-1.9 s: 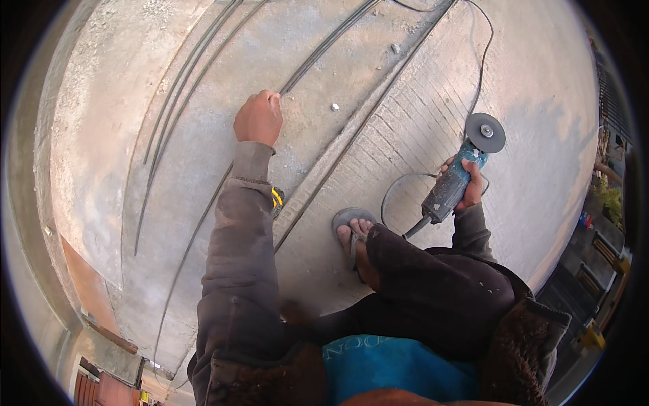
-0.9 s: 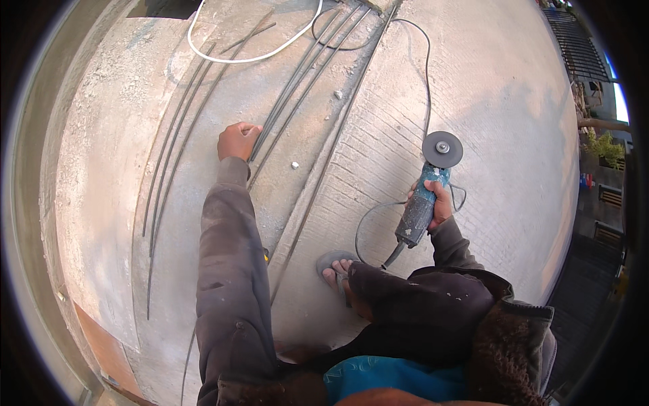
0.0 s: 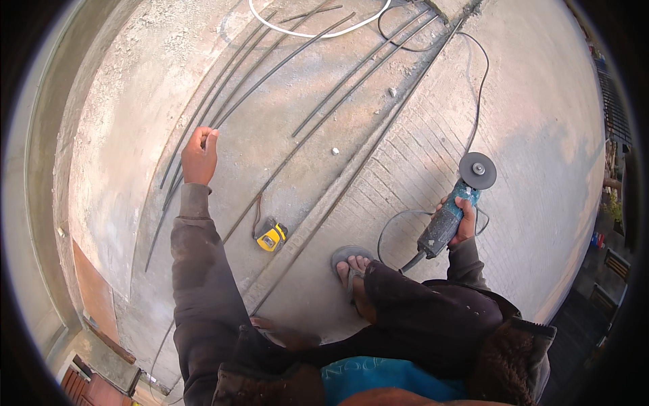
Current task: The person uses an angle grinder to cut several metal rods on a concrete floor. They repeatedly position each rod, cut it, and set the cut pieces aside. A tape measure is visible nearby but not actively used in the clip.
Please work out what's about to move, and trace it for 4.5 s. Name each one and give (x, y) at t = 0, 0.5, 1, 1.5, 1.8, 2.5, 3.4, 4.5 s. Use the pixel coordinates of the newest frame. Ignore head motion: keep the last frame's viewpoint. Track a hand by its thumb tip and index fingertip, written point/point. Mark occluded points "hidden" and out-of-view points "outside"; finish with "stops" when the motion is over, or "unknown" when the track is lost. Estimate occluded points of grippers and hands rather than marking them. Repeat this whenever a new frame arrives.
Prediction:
blue angle grinder: (454, 208) (452, 201) (481, 230) (490, 270) (482, 244) (481, 236) (477, 237) (482, 245)
short steel rod: (272, 71) (208, 91) stops
short steel rod: (355, 68) (355, 68) (355, 68) (380, 85) (417, 106) (440, 81) (441, 81) (445, 75)
left hand: (214, 130)/(211, 134) (173, 154)/(169, 153) (314, 100)/(308, 93) (333, 128)/(337, 119) (371, 142)/(371, 127) (388, 129)/(390, 125) (396, 130)/(392, 119) (394, 124)/(383, 121)
right hand: (458, 199)/(447, 199) (456, 188)/(444, 188) (486, 223)/(476, 214) (497, 263)/(488, 259) (489, 237)/(478, 232) (485, 230)/(474, 226) (481, 232)/(470, 228) (481, 242)/(478, 237)

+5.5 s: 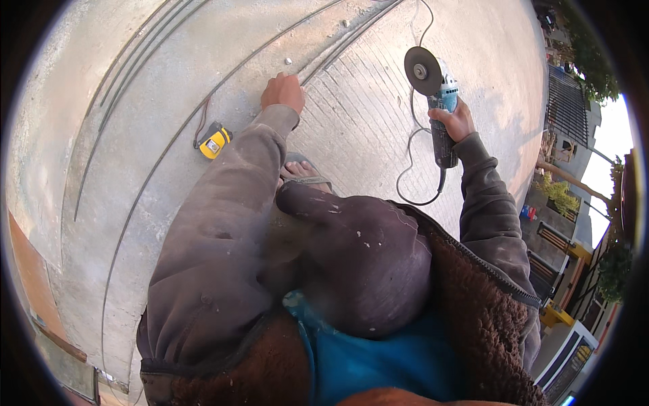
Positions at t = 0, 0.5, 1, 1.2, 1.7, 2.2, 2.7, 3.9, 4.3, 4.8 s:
blue angle grinder: (439, 104) (373, 78) (366, 78) (367, 77) (366, 75) (369, 73) (369, 73) stops
short steel rod: (347, 39) (368, 23) stops
steel rod: (350, 43) (372, 26) (369, 26) (368, 25) (370, 25) stops
left hand: (300, 88)/(293, 81) (293, 102)/(291, 98) (292, 100)/(293, 100) stops
right hand: (432, 113)/(435, 99) (369, 90)/(370, 77) (362, 89)/(364, 75) (362, 88)/(364, 75) (362, 87)/(364, 73) (364, 84)/(365, 72) (368, 85)/(367, 72) (366, 80)/(368, 68) stops

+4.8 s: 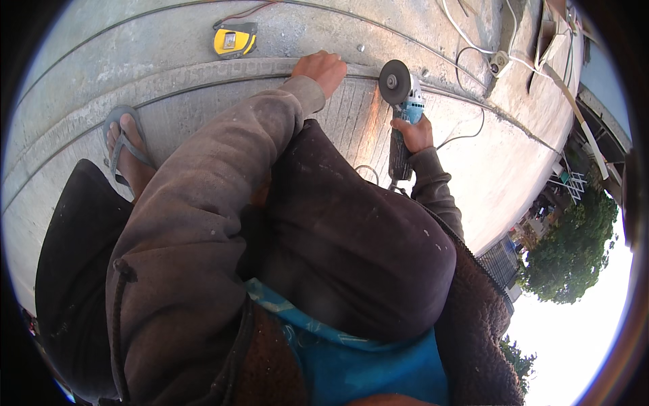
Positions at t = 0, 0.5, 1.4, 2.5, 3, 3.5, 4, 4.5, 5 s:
blue angle grinder: (405, 116) (405, 116) (405, 113) (405, 120) (406, 110) (405, 114) (406, 114) (408, 111) (421, 166)
steel rod: (451, 95) (451, 97) (452, 96) (452, 97) (453, 97) (453, 97) (455, 97) (458, 99) (424, 89)
right hand: (394, 122)/(401, 114) (394, 124)/(401, 116) (395, 120)/(401, 114) (394, 127)/(402, 119) (395, 117)/(402, 111) (394, 121)/(401, 114) (396, 121)/(402, 115) (396, 118)/(403, 117) (417, 161)/(415, 156)

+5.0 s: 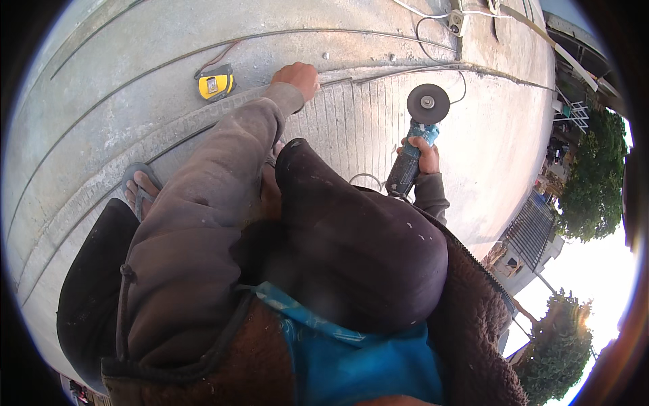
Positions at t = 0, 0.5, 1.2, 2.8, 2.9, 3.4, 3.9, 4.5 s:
blue angle grinder: (417, 145) (409, 191) (406, 192) (400, 184) (401, 182) (400, 182) (401, 180) (411, 157)
short steel rod: (396, 71) (396, 71) (396, 71) (439, 59) (434, 54) (430, 46) (427, 43) (388, 38)
steel rod: (396, 74) (430, 73) (374, 24) outside stops
left hand: (313, 85)/(307, 86) (388, 83)/(382, 77) (287, 9)/(296, 7) (337, 49)/(342, 48) (328, 48)/(334, 46) (335, 46)/(337, 42) (345, 43)/(339, 38) (296, 30)/(289, 24)
right hand: (411, 141)/(409, 138) (410, 187)/(403, 184) (407, 189)/(403, 186) (404, 180)/(395, 178) (403, 179)/(396, 176) (403, 179)/(395, 176) (402, 176)/(395, 174) (410, 154)/(404, 152)

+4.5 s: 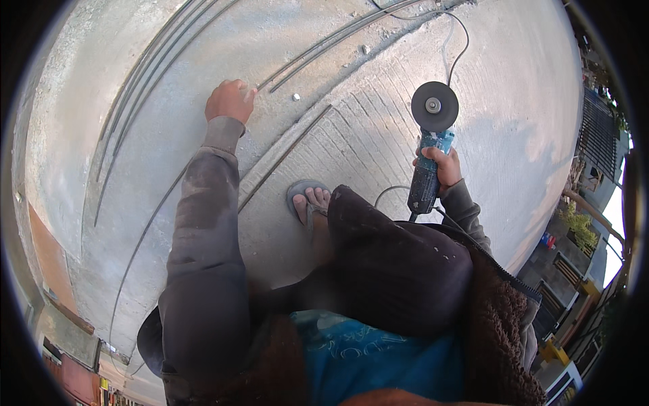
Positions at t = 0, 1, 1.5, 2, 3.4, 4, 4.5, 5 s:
blue angle grinder: (431, 150) (327, 97) (325, 98) (328, 97) (326, 82) (331, 86) (325, 81) (327, 82)
left hand: (253, 88)/(244, 85) (241, 116)/(242, 117) (242, 116)/(243, 117) (240, 118)/(243, 118) (244, 114)/(248, 111) stops
right hand: (427, 150)/(423, 146) (317, 109)/(329, 94) (316, 111)/(326, 96) (316, 109)/(327, 94) (320, 96)/(330, 87) (324, 97)/(335, 90) (318, 91)/(329, 86) (321, 92)/(331, 88)

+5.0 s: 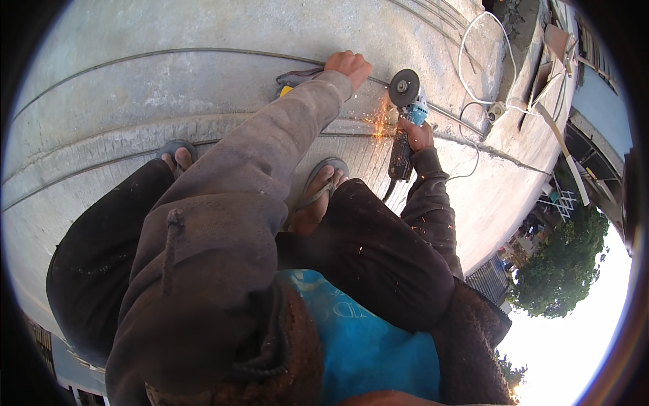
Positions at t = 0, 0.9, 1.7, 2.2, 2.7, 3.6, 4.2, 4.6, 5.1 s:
blue angle grinder: (409, 120) (424, 159) (408, 142) (409, 140) (411, 142) (415, 134) (415, 138) (413, 142) (416, 134)
long steel rod: (243, 51) (268, 59) (266, 65) stops
left hand: (353, 74)/(353, 74) (372, 86)/(359, 85) (372, 89)/(348, 85) (373, 92)/(350, 90) (366, 90)/(357, 89) (360, 89)/(364, 90) stops
right hand: (400, 121)/(403, 124) (415, 160)/(420, 158) (399, 142)/(407, 140) (399, 141)/(407, 136) (399, 146)/(407, 141) (404, 137)/(411, 134) (404, 142)/(411, 136) (402, 146)/(410, 140) (405, 139)/(413, 134)

